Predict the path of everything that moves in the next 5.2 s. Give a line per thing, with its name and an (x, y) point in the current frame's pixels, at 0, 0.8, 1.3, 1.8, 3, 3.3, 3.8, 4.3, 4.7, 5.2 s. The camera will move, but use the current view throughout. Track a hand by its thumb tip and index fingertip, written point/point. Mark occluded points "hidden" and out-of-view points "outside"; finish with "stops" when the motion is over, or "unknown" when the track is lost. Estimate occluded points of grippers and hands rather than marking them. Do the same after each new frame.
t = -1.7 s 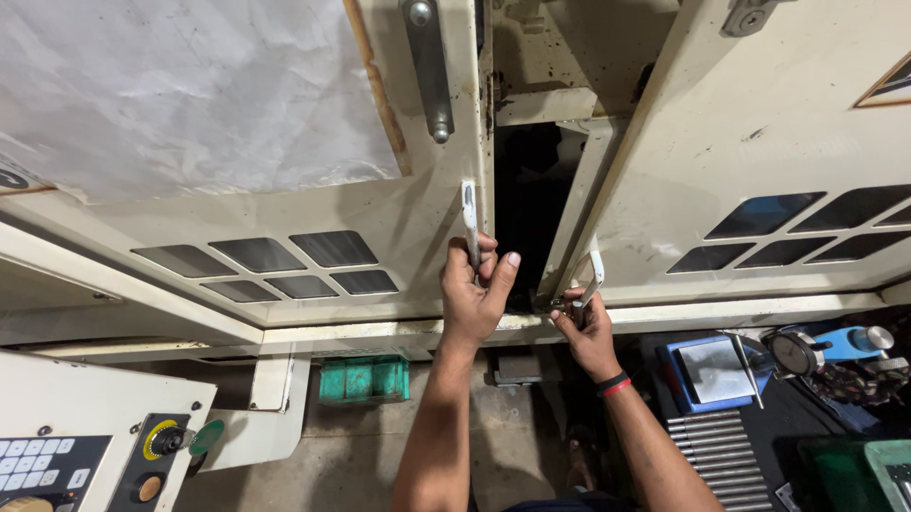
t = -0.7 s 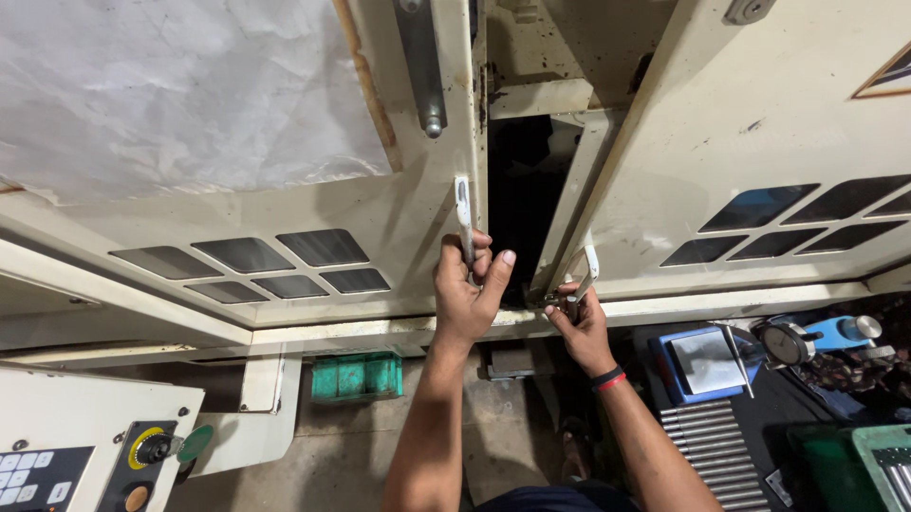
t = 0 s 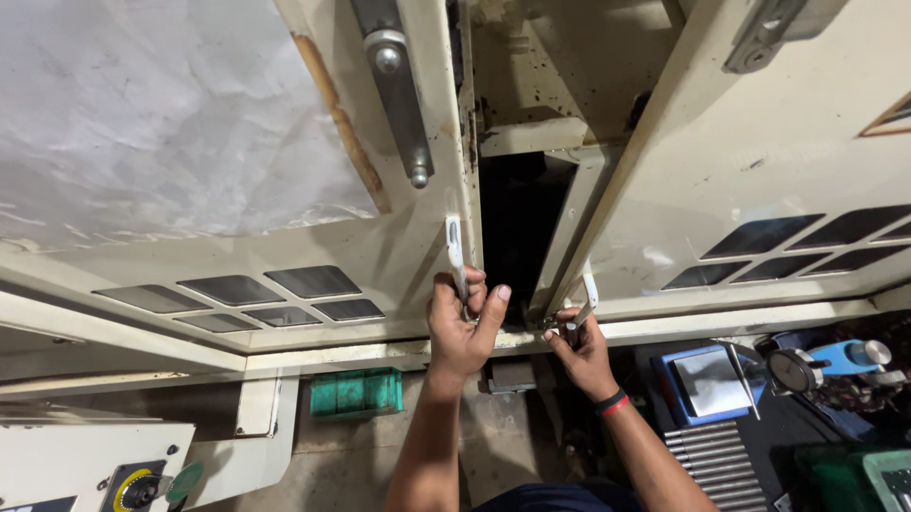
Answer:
cream sliding door with taped papers: (164, 171) (170, 194) (163, 209) (179, 223) outside outside outside outside outside outside
cream sliding door with warning labels: (818, 154) (821, 136) (794, 143) (850, 130) (578, 234) stops
steel rod: (561, 327) (568, 329) (572, 336) (574, 334) (525, 403) (441, 340) (407, 166) (366, 147) (373, 139) (363, 131)
steel rod: hidden hidden hidden hidden (337, 150) (337, 150) (337, 150) (352, 146) (364, 143) (344, 130)
left hand: (502, 289)/(478, 278) (502, 300)/(477, 283) (502, 312)/(477, 289) (499, 303)/(477, 293) (268, 295)/(262, 300) (272, 294)/(259, 298) (267, 294)/(248, 308) (274, 287)/(252, 288) (270, 285)/(248, 286) (272, 281)/(250, 281)
right hand: (549, 335)/(559, 316) (550, 337)/(560, 319) (548, 336)/(563, 323) (553, 341)/(564, 326) (512, 403)/(522, 389) (428, 344)/(428, 335) (405, 199)/(399, 190) (363, 146)/(360, 140) (411, 128)/(400, 128) (393, 115)/(378, 122)

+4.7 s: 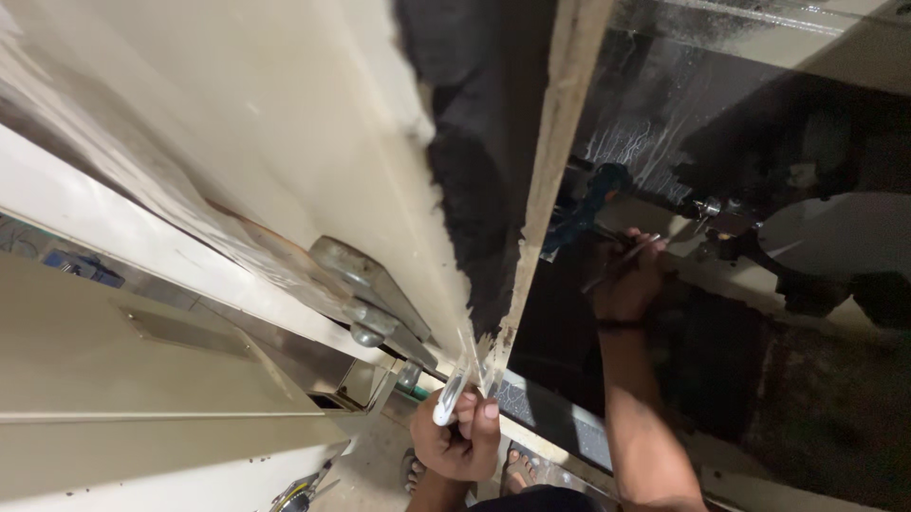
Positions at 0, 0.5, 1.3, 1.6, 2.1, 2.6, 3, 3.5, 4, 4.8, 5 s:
cream sliding door with taped papers: (242, 242) (247, 232) (207, 238) (220, 252) (260, 234) (262, 237) (282, 219) (278, 196) (384, 230) (541, 208) (546, 204)
steel rod: (612, 235) (611, 230) (576, 211) hidden hidden hidden hidden hidden hidden hidden hidden
steel rod: (623, 262) (619, 250) (607, 241) hidden hidden hidden hidden (586, 428) outside outside outside
left hand: (486, 404)/(468, 398) (491, 403)/(474, 395) (479, 398)/(455, 393) (477, 401)/(454, 394) (465, 407)/(448, 397) (445, 397)/(424, 391) (445, 386)/(421, 384) (431, 364)/(417, 361) outside/(470, 505) outside (336, 507)/(357, 508)
right hand: (662, 245)/(650, 240) (656, 230)/(635, 229) (611, 210)/(594, 215) (594, 205)/(606, 211) (545, 230)/(552, 227) (554, 253)/(552, 243) (541, 249)/(547, 232) (561, 390)/(568, 361) (550, 471)/(550, 426) (617, 508)/(656, 501) outside

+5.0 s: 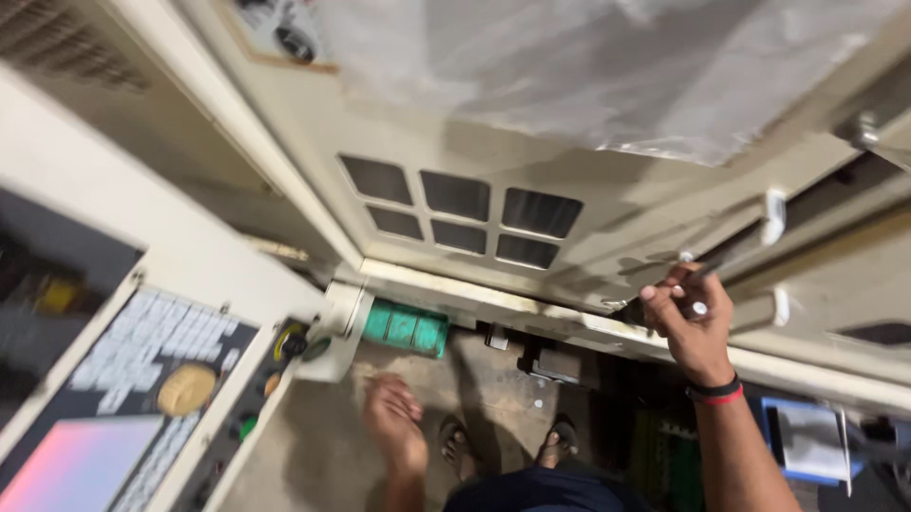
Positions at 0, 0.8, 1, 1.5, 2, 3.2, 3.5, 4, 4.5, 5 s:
cream sliding door with taped papers: (527, 78) (509, 177) (509, 177) (509, 177) (509, 177) (509, 177) (509, 177) (509, 177) hidden hidden
steel rod: (697, 310) (678, 494) (532, 455) (671, 470) (850, 490) (888, 478) (882, 477) outside outside outside
left hand: (377, 382)/(395, 382) (643, 507)/(637, 484) (569, 510)/(561, 494) (540, 480)/(525, 474) (847, 501)/(849, 489) (887, 488)/(894, 479) (882, 484)/(890, 474) outside outside outside
right hand: (649, 289)/(673, 278) (705, 482)/(692, 439) outside outside outside outside outside outside outside outside

